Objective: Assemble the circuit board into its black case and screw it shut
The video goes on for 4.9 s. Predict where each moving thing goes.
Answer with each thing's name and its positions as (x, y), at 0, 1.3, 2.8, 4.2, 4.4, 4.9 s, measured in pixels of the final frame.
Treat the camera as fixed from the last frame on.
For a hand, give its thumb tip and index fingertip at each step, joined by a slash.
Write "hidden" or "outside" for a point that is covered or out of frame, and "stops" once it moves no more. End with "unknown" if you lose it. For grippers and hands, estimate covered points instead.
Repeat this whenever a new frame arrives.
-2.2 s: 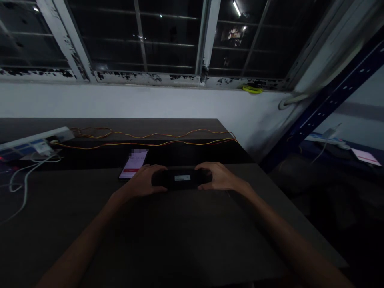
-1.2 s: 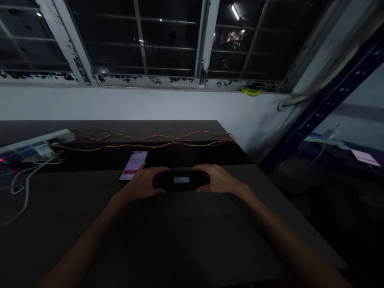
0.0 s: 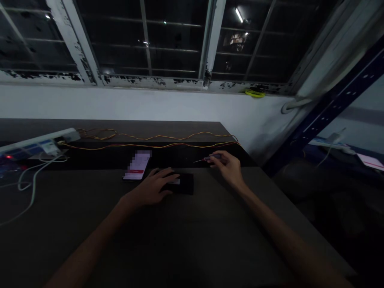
small screwdriver: (210, 158) (201, 172) (202, 171) (208, 179) (213, 176) (210, 176)
left hand: (169, 192)/(180, 176) (184, 186)/(182, 183) (183, 183)/(184, 180) (187, 193)/(186, 172) stops
right hand: (211, 158)/(213, 155) (209, 166)/(209, 161) (208, 169)/(208, 160) (205, 179)/(206, 184) (210, 175)/(212, 182) (208, 175)/(212, 182)

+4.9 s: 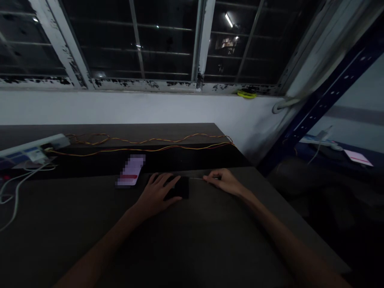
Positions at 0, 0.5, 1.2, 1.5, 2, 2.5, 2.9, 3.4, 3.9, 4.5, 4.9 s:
left hand: (180, 198)/(181, 178) (180, 198)/(182, 177) (179, 203)/(180, 179) (180, 205)/(182, 180) (184, 207)/(188, 187) stops
right hand: (204, 178)/(207, 185) (204, 178)/(207, 185) (205, 188)/(209, 185) (205, 182)/(203, 182) (204, 186)/(208, 182) (202, 189)/(205, 184) (204, 184)/(203, 184) (203, 188)/(207, 185) (203, 188)/(206, 183) (202, 190)/(203, 184) (204, 183)/(204, 183)

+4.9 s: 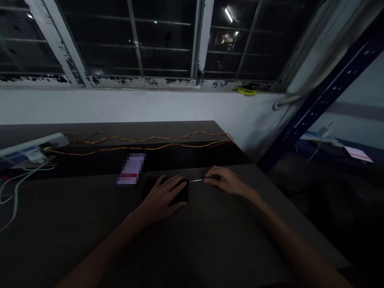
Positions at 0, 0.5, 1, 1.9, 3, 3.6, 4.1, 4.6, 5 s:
small screwdriver: (205, 179) (205, 180) (204, 181) (200, 170) (196, 179) (194, 183) (197, 184) (208, 183) (204, 186)
left hand: (185, 204)/(187, 184) (185, 203)/(188, 183) (185, 203)/(188, 183) (181, 198)/(185, 181) (176, 184)/(175, 177) (175, 182)/(175, 182) (183, 192)/(180, 178) (180, 193)/(177, 173) (180, 193)/(178, 173)
right hand: (205, 180)/(205, 180) (204, 184)/(206, 180) (203, 181)/(203, 183) (201, 171)/(197, 172) (197, 179)/(193, 181) (194, 183)/(190, 184) (195, 185)/(194, 185) (206, 185)/(205, 187) (203, 187)/(202, 188)

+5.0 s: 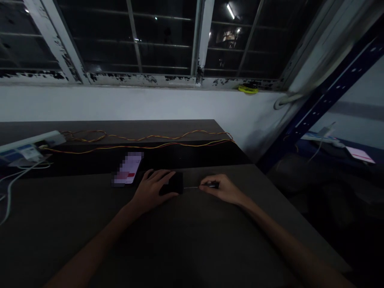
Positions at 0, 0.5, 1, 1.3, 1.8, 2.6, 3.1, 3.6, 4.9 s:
right hand: (201, 187)/(199, 188) (200, 188)/(199, 189) (200, 191)/(202, 189) (199, 186)/(198, 188) (199, 189)/(200, 188) (198, 188)/(198, 189) (200, 189)/(199, 186) (199, 194)/(202, 190) (199, 196)/(201, 189)

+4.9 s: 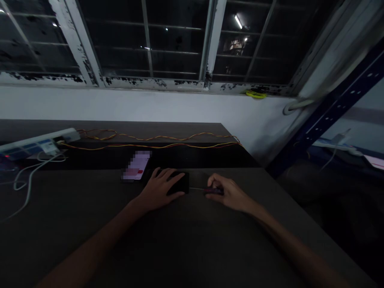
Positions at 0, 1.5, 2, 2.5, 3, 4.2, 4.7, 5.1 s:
small screwdriver: (207, 190) (207, 188) (207, 188) (207, 188) (206, 189) (206, 187) (202, 165) (204, 167)
left hand: (183, 193)/(185, 175) (183, 192)/(184, 175) (182, 192)/(185, 175) (182, 192)/(184, 176) (182, 192)/(184, 175) (176, 191)/(183, 172) (170, 191)/(174, 175) (162, 191)/(173, 174)
right hand: (206, 195)/(208, 189) (205, 193)/(208, 191) (204, 186)/(210, 197) (205, 192)/(206, 191) (202, 189)/(205, 195) (205, 187)/(209, 196) (202, 164)/(200, 166) (204, 166)/(201, 168)

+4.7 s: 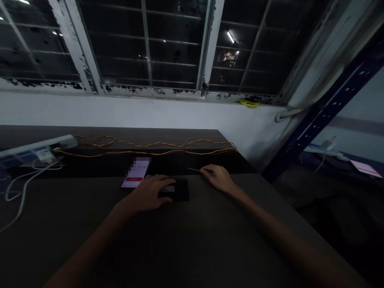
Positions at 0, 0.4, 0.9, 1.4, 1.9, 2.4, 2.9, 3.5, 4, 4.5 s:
black case with white label: (169, 190) (169, 190) (169, 190) (169, 191) (173, 193) (174, 200) (173, 189) stops
small screwdriver: (202, 171) (204, 173) (198, 170) (204, 172) (217, 181) (216, 181) (216, 182) (205, 194) stops
left hand: (171, 199)/(175, 182) (163, 198)/(174, 181) (163, 198)/(174, 181) (163, 199)/(176, 181) (173, 186)/(173, 172) (162, 206)/(189, 194) (182, 200)/(179, 177) (186, 194)/(186, 193) (185, 195)/(186, 195) (186, 196)/(188, 196)
right hand: (202, 171)/(199, 172) (204, 173)/(201, 174) (198, 169)/(195, 170) (204, 171)/(201, 172) (217, 181)/(213, 182) (217, 181)/(212, 182) (213, 185)/(211, 183) (203, 196)/(202, 196) stops

